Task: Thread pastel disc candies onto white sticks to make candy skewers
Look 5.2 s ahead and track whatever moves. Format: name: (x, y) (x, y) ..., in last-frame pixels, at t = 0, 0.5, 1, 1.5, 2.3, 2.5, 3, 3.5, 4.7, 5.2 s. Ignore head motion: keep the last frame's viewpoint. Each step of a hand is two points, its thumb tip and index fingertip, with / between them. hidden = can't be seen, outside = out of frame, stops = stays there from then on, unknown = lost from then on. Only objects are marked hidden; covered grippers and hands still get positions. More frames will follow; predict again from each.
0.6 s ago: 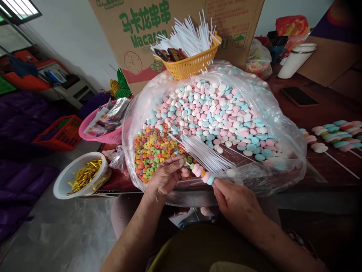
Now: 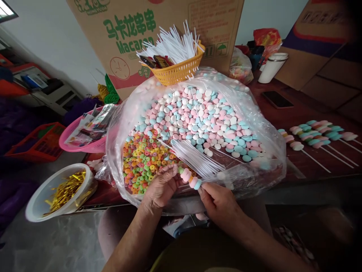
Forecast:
pastel candy skewer with blue bottom disc: (189, 178) (217, 155) (225, 130) (205, 149) (192, 180) (196, 180) (196, 178) (192, 177) stops
left hand: (180, 169)/(180, 167) (208, 142)/(203, 142) (206, 140)/(206, 136) (190, 162)/(191, 159) (180, 164)/(177, 157) (179, 165)/(177, 159) (180, 172)/(179, 161) (181, 167)/(178, 162) (178, 168)/(175, 161) (180, 173)/(178, 162)
right hand: (203, 189)/(208, 203) (221, 165)/(225, 174) (218, 139)/(216, 142) (196, 161)/(197, 163) (205, 187)/(210, 199) (207, 189)/(215, 201) (209, 187)/(221, 197) (205, 188)/(217, 199) (204, 188)/(214, 200) (205, 190)/(214, 202)

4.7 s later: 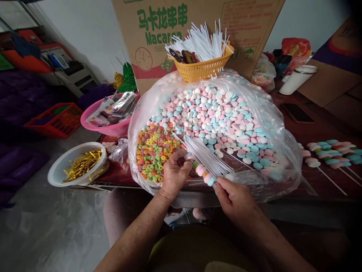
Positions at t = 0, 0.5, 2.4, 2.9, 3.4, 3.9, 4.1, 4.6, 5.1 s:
pastel candy skewer with blue bottom disc: (204, 173) (204, 173) (204, 163) (300, 129) stops
pastel candy skewer with white bottom discs: hidden hidden hidden hidden hidden (219, 150) (233, 147) (225, 160) (214, 164)
left hand: (191, 161)/(188, 154) (191, 166)/(191, 156) (190, 145)/(192, 149) (197, 169)/(197, 171) (190, 168)/(189, 170) (184, 165)/(187, 164) (183, 164)/(187, 159) (211, 162)/(212, 159) (196, 157)/(194, 153)
right hand: (216, 184)/(224, 197) (215, 186)/(223, 199) (220, 178)/(219, 180) (269, 150)/(264, 157) (237, 147)/(233, 146) (223, 154)/(225, 156) (224, 150)/(226, 151) (217, 158)/(215, 158) (205, 156)/(204, 155)

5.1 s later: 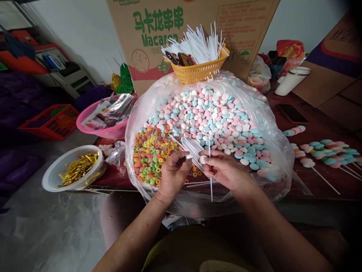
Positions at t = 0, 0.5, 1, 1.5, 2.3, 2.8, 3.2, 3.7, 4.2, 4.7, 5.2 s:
pastel candy skewer with white bottom discs: (210, 166) (205, 161) (211, 171) (196, 163) (194, 168) (209, 169) (206, 175) (196, 178) (205, 172) (204, 172) (198, 176)
left hand: (192, 160)/(191, 156) (191, 160)/(189, 157) (200, 168)/(197, 160) (187, 160)/(185, 157) (186, 169)/(186, 161) (194, 176)/(193, 162) (181, 164)/(180, 162) (191, 181)/(195, 172) (186, 164)/(185, 165) (183, 162)/(182, 156) (191, 168)/(189, 161)
right hand: (201, 159)/(201, 157) (198, 164)/(197, 163) (196, 162)/(200, 166) (199, 170)/(192, 169) (207, 178)/(201, 174) (216, 176)/(216, 183) (213, 182)/(218, 193) (205, 186)/(203, 192) (210, 178)/(215, 188) (210, 179)/(212, 189) (207, 184)/(205, 189)

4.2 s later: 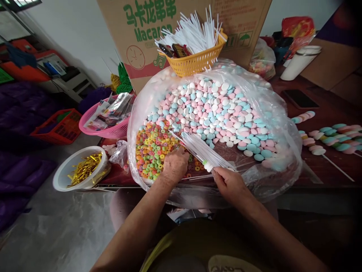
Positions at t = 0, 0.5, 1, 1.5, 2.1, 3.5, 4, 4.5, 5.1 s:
pastel candy skewer with white bottom discs: (207, 165) (206, 165) (200, 170) (221, 136) (232, 141) (204, 167) (200, 167) (198, 165) (195, 167)
left hand: (188, 159)/(187, 160) (185, 157)/(183, 151) (193, 162)/(190, 155) (205, 148)/(204, 148) (214, 154)/(212, 151) (190, 157)/(187, 148) (190, 161)/(190, 154) (190, 158)/(193, 151) (188, 149)/(193, 160)
right hand: (213, 171)/(218, 181) (212, 172)/(216, 182) (210, 177)/(208, 183) (221, 142)/(223, 148) (225, 153)/(221, 149) (211, 177)/(220, 190) (207, 178)/(208, 187) (203, 174)/(204, 182) (196, 176)/(192, 180)

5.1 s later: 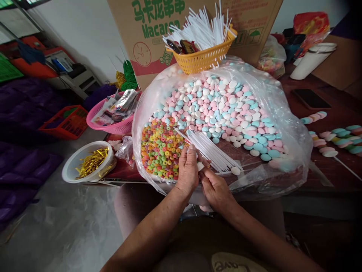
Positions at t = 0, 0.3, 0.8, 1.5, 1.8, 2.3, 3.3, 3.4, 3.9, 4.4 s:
pastel candy skewer with white bottom discs: (200, 165) (198, 164) (201, 155) (191, 170) (202, 166) (195, 170) (197, 171) (197, 171) (199, 173) (209, 172)
left hand: (194, 146)/(198, 157) (190, 145)/(194, 154) (190, 151)/(188, 145) (179, 163)/(176, 160) (169, 163)/(168, 161) (172, 164)/(173, 164) (179, 161)/(178, 159) (179, 161)/(177, 158) (186, 163)/(184, 159) (198, 159)/(199, 160)
right hand: (201, 174)/(196, 178) (202, 171)/(200, 177) (209, 168)/(209, 175) (203, 181)/(204, 189) (207, 178)/(215, 190) (205, 181)/(212, 191) (212, 185)/(212, 193) (212, 185)/(212, 193) (214, 187)/(211, 193) (222, 185)/(220, 193)

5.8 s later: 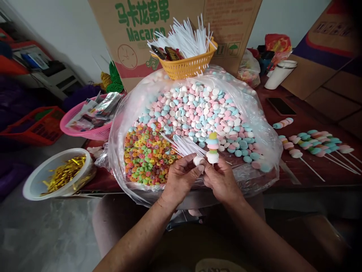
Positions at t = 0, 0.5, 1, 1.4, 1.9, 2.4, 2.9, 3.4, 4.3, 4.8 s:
pastel candy skewer with white bottom discs: (213, 148) (199, 172) (200, 174) (193, 172) (187, 171) (203, 169) (332, 143) hidden hidden hidden
white disc candy: (199, 161) (185, 157) (187, 160) (184, 162) hidden hidden hidden hidden hidden hidden
left hand: (202, 166)/(199, 156) (185, 162)/(183, 153) (183, 166)/(188, 157) (183, 167)/(186, 161) (185, 153)/(188, 160) unknown
right hand: (201, 158)/(204, 161) (213, 189)/(216, 202) (216, 191)/(215, 199) (206, 190)/(205, 198) (195, 191)/(192, 193) (221, 183)/(212, 185) (309, 148)/(310, 146) (277, 123)/(280, 121) (208, 152)/(208, 157) (210, 152)/(205, 147)

